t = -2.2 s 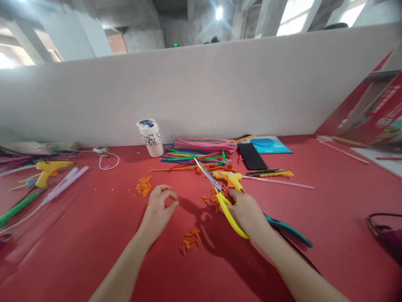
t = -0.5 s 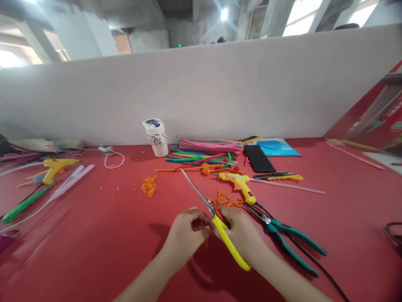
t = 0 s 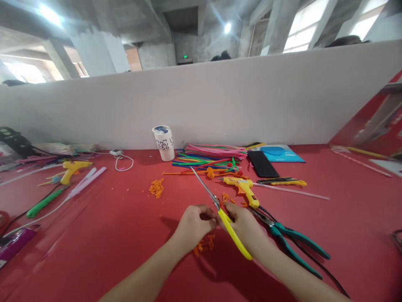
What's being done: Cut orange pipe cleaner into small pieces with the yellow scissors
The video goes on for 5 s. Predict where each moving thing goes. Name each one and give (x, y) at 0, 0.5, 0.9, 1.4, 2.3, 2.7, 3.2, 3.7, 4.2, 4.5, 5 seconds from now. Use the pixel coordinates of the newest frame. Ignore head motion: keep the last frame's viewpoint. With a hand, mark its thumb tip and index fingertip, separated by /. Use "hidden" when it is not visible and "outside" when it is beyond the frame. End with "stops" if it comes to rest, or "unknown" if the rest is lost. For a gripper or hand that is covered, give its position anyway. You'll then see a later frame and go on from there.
yellow-handled scissors: (220, 212) (227, 223) (225, 232) (224, 233) (224, 233) (227, 226) (236, 219) (225, 228) (222, 232) stops
short orange pipe cleaner piece: hidden (196, 199) (191, 196) (191, 194) (189, 194) (197, 200) (222, 228) (191, 197) (190, 195) stops
left hand: (216, 223)/(218, 224) (198, 204)/(197, 204) (193, 201)/(193, 201) (192, 201)/(192, 201) (192, 199)/(192, 198) (199, 204)/(199, 204) (224, 233)/(224, 233) (194, 201)/(195, 202) stops
right hand: (221, 220)/(227, 221) (223, 229)/(235, 231) (223, 234)/(230, 232) (224, 234)/(231, 231) (224, 235)/(231, 234) (222, 228)/(233, 235) (223, 227)/(228, 231) (222, 234)/(233, 232) stops

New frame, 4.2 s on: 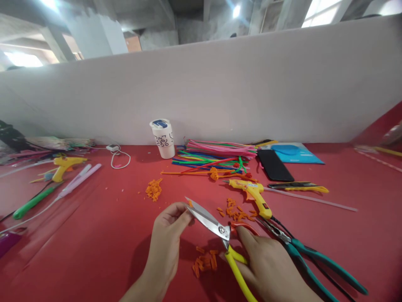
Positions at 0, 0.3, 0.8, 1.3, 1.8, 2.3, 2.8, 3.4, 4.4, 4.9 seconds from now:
yellow-handled scissors: (228, 247) (229, 248) (229, 248) (248, 233) (245, 234) (233, 246) (227, 248) (228, 249) (228, 250) (235, 242)
short orange pipe cleaner piece: (190, 205) (190, 203) (190, 202) (225, 241) (232, 252) (197, 210) (190, 201) (190, 201) (190, 201) (196, 211)
left hand: (192, 212)/(193, 214) (194, 211)/(194, 212) (193, 210)/(195, 210) (228, 247)/(227, 251) (230, 256)/(230, 256) (199, 216)/(197, 213) (190, 211)/(189, 207) (189, 210)/(189, 207) (189, 209)/(189, 206) (196, 217)/(195, 219)
right hand: (229, 251)/(238, 247) (227, 251)/(238, 249) (229, 250)/(238, 249) (231, 238)/(230, 240) (231, 248)/(240, 252) (227, 255)/(243, 255) (223, 252)/(234, 248) (224, 253)/(237, 253) (222, 254)/(236, 256) (224, 248)/(239, 258)

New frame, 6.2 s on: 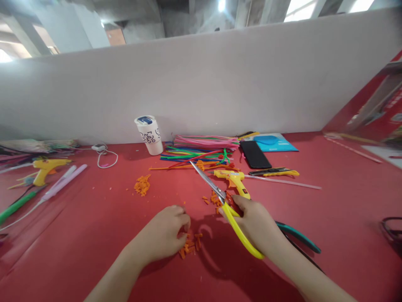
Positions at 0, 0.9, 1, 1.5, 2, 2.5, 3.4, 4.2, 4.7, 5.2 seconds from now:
yellow-handled scissors: (225, 206) (221, 223) (221, 224) (213, 227) (213, 230) (212, 233) (213, 233) (225, 217) (220, 221) (211, 229)
short orange pipe cleaner piece: hidden (210, 234) (210, 233) (178, 196) (174, 193) (173, 193) (171, 191) (210, 234) (209, 232) (173, 192)
left hand: (180, 233)/(188, 238) (210, 237)/(209, 234) (210, 236)/(211, 238) (181, 201)/(181, 202) (177, 199)/(177, 200) (175, 198)/(176, 197) (175, 198)/(174, 199) (208, 234)/(209, 238) (206, 234)/(208, 237) (174, 199)/(175, 199)
right hand: (225, 210)/(237, 216) (215, 235)/(219, 235) (215, 235)/(220, 235) (208, 234)/(222, 232) (210, 234)/(220, 231) (209, 235)/(219, 235) (209, 235)/(220, 237) (209, 228)/(214, 230) (213, 229)/(221, 232) (210, 233)/(219, 232)

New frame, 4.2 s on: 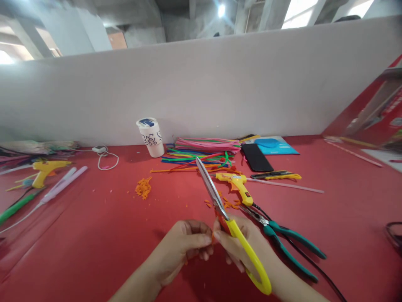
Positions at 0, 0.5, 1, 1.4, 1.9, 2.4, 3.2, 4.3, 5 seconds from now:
yellow-handled scissors: (229, 221) (224, 226) (213, 233) (214, 233) (215, 234) (215, 234) (226, 224) (215, 233) (216, 235)
short orange pipe cleaner piece: (214, 239) (212, 237) (175, 196) (175, 195) (173, 196) (172, 195) (212, 240) (176, 198) (172, 196)
left hand: (212, 239)/(213, 243) (210, 239)/(211, 242) (177, 202)/(178, 202) (177, 201)/(178, 205) (177, 202)/(178, 205) (177, 201)/(178, 202) (213, 244)/(213, 246) (177, 203)/(178, 205) (176, 202)/(176, 203)
right hand: (212, 232)/(217, 235) (217, 233)/(225, 237) (213, 238)/(222, 236) (213, 237)/(222, 234) (213, 239)/(223, 235) (214, 238)/(225, 236) (211, 235)/(215, 237) (212, 239)/(224, 238) (213, 239)/(224, 237)

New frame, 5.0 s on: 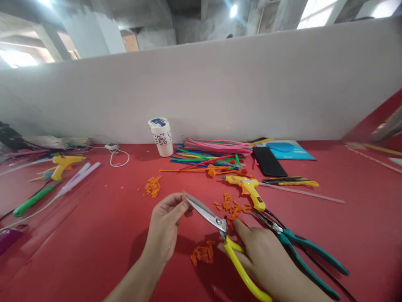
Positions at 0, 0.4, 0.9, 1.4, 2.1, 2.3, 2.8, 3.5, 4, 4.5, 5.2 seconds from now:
yellow-handled scissors: (227, 238) (227, 239) (246, 226) (240, 222) (241, 227) (238, 226) (240, 227) (227, 239) (227, 240) (227, 239) (246, 224)
short orange pipe cleaner piece: (185, 195) (184, 195) (221, 230) (227, 240) (228, 244) (227, 240) (213, 218) (188, 197) (186, 195) (185, 194) (227, 243)
left hand: (188, 202)/(189, 203) (188, 201)/(189, 203) (221, 237)/(220, 238) (223, 245)/(225, 253) (207, 222)/(203, 238) (215, 235)/(215, 233) (213, 224)/(212, 224) (189, 203)/(191, 204) (189, 203)/(191, 204) (189, 202)/(190, 203) (226, 244)/(226, 248)
right hand: (224, 242)/(235, 242) (223, 242)/(236, 243) (228, 232)/(228, 233) (226, 234)/(230, 239) (231, 242)/(234, 243) (235, 240)/(239, 239) (228, 236)/(241, 239) (222, 243)/(234, 239) (221, 243)/(233, 240) (221, 242)/(234, 244) (227, 232)/(228, 236)

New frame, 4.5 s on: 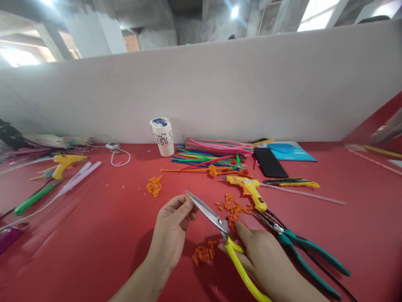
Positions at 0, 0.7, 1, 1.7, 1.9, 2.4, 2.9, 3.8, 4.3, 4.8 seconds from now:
yellow-handled scissors: (228, 239) (248, 224) (244, 230) (258, 215) (249, 219) (251, 200) (255, 197) (251, 200) (246, 205) (239, 208)
short orange pipe cleaner piece: (187, 194) (229, 243) (231, 243) (225, 229) (226, 232) hidden hidden hidden hidden hidden
left hand: (191, 202)/(192, 203) (228, 244)/(228, 248) (231, 241)/(231, 252) (226, 234)/(223, 238) (227, 237)/(225, 244) (201, 218)/(203, 225) (217, 226)/(205, 193) (178, 183)/(174, 174) (208, 238)/(212, 242) (213, 239)/(214, 246)
right hand: (223, 242)/(235, 244) (229, 232)/(229, 236) (227, 240)/(231, 242) (237, 221)/(238, 228) (231, 228)/(232, 229) (245, 213)/(253, 216) (245, 206)/(252, 209) (243, 209)/(248, 214) (238, 213)/(252, 221) (236, 221)/(247, 225)

